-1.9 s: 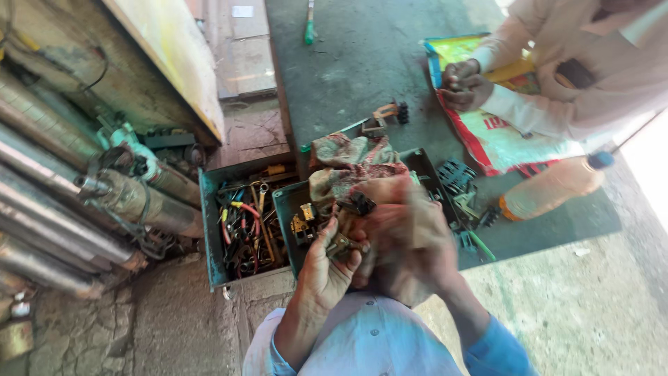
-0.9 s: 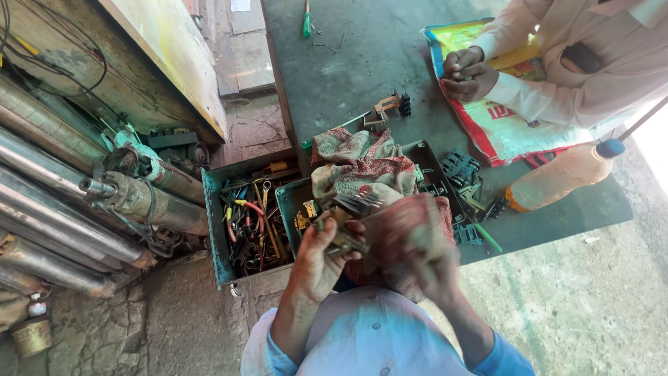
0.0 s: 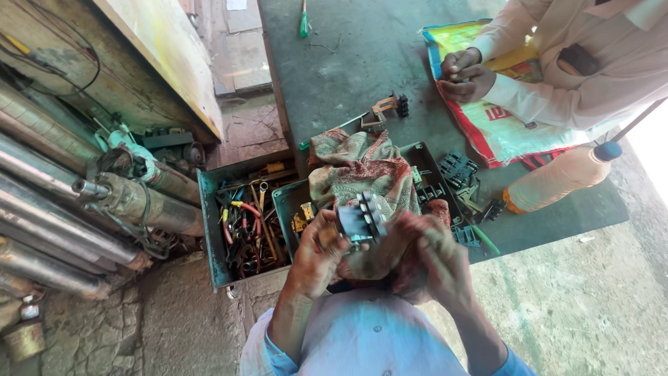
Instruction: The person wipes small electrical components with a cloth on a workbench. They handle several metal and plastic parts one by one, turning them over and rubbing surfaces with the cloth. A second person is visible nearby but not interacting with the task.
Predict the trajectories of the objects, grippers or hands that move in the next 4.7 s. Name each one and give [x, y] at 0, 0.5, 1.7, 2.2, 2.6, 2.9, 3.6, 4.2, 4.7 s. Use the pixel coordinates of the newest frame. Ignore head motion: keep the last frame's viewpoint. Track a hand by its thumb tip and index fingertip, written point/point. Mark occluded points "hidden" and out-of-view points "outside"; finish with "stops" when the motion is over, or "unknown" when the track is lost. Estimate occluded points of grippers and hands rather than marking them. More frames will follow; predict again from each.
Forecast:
red and grey patterned cloth: [386, 201] [387, 196] [385, 201] [382, 202] [383, 200] [387, 194] [402, 211] [426, 207] [439, 212]
black contact block with silver metal bracket: [357, 222] [359, 237] [356, 242] [340, 252] [368, 215] [385, 190] [424, 137] [425, 128] [426, 122]
left hand: [346, 241]/[343, 221] [361, 254]/[348, 231] [361, 255]/[347, 231] [358, 260]/[349, 234] [346, 250]/[348, 230] [360, 256]/[362, 229] [427, 144]/[429, 123] [456, 128]/[465, 110] [481, 201]/[486, 195]
right hand: [420, 243]/[408, 225] [431, 221]/[429, 193] [405, 251]/[390, 234] [383, 267]/[375, 240] [369, 262]/[369, 232] [381, 252]/[376, 228] [427, 265]/[426, 252] [437, 256]/[440, 254] [434, 263]/[434, 261]

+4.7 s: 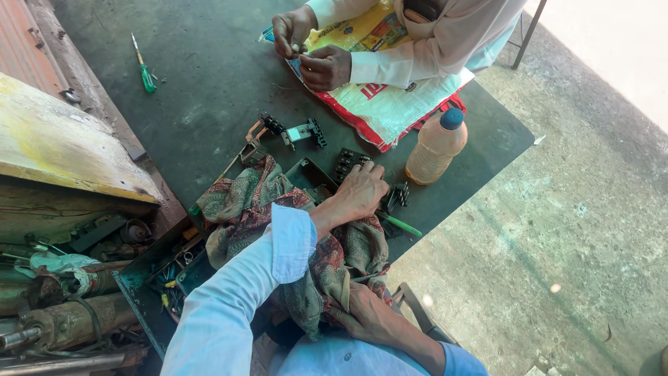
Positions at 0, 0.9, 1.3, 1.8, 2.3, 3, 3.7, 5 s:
red and grey patterned cloth: [318, 251] [256, 259] [251, 268] [259, 266] [235, 283] [252, 283] [221, 307] [221, 302]
black contact block with brass-toned metal bracket: [388, 195] [240, 342] [243, 336] [246, 345] [244, 352] [243, 329] [249, 345] [257, 350]
left hand: [376, 201]/[379, 193] [244, 333]/[221, 324] [244, 343]/[211, 333] [251, 347]/[221, 336] [242, 352]/[226, 337] [237, 350]/[217, 333] [259, 352]/[237, 325] [251, 361]/[238, 353]
right hand: [326, 310]/[330, 306] [279, 336]/[258, 315] [290, 331]/[279, 305] [284, 335]/[268, 305] [257, 357]/[242, 333] [305, 324]/[289, 299] outside [254, 362]/[220, 348]

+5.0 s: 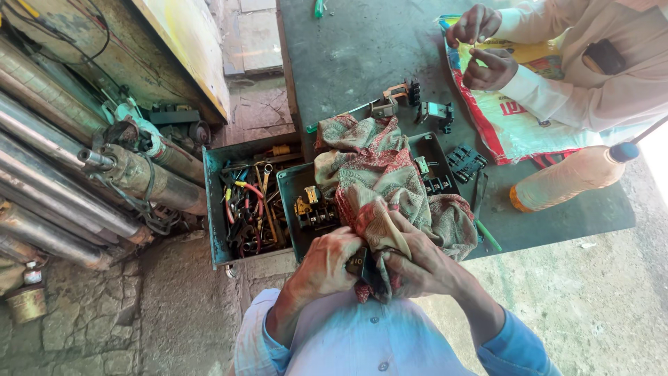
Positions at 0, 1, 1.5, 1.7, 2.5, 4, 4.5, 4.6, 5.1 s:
black contact block with brass-toned metal bracket: [358, 261] [356, 250] [351, 238] [356, 239] [350, 223] [352, 216] [357, 219] [360, 221] [352, 240]
left hand: [353, 267]/[348, 253] [345, 249]/[351, 235] [349, 245]/[346, 224] [344, 235]/[345, 230] [342, 239]/[337, 218] [344, 234]/[340, 217] [342, 232]/[347, 218] [345, 232]/[350, 219] [359, 251]/[356, 224]
right hand: [388, 262]/[367, 235] [375, 269]/[371, 240] [375, 268]/[369, 240] [373, 260]/[378, 230] [420, 232]/[410, 240] [404, 233]/[408, 207] [438, 234]/[437, 220] [422, 231]/[422, 215] [381, 260]/[372, 239]

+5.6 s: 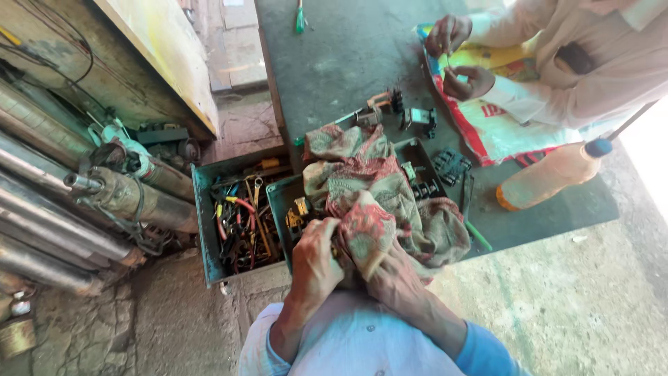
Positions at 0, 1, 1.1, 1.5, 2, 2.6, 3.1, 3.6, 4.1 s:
red and grey patterned cloth: [376, 203] [379, 201] [385, 202] [381, 202] [381, 204] [376, 202] [376, 208] [389, 211] [386, 206]
black contact block with brass-toned metal bracket: [337, 249] [347, 242] [349, 244] [341, 254] [337, 251] [338, 237] [328, 236] [343, 233] [345, 231]
left hand: [350, 253]/[341, 223] [358, 252]/[351, 224] [358, 254]/[349, 228] [353, 260]/[345, 235] [354, 255]/[335, 235] [342, 244]/[340, 230] [336, 240]/[335, 229] [346, 242]/[346, 224] [349, 239]/[349, 227]
right hand: [369, 273]/[358, 247] [377, 251]/[377, 222] [398, 253]/[397, 227] [372, 258]/[365, 236] [367, 270]/[362, 247] [350, 286]/[350, 272] [369, 282]/[352, 258] [422, 245]/[405, 233] [363, 278]/[354, 263]

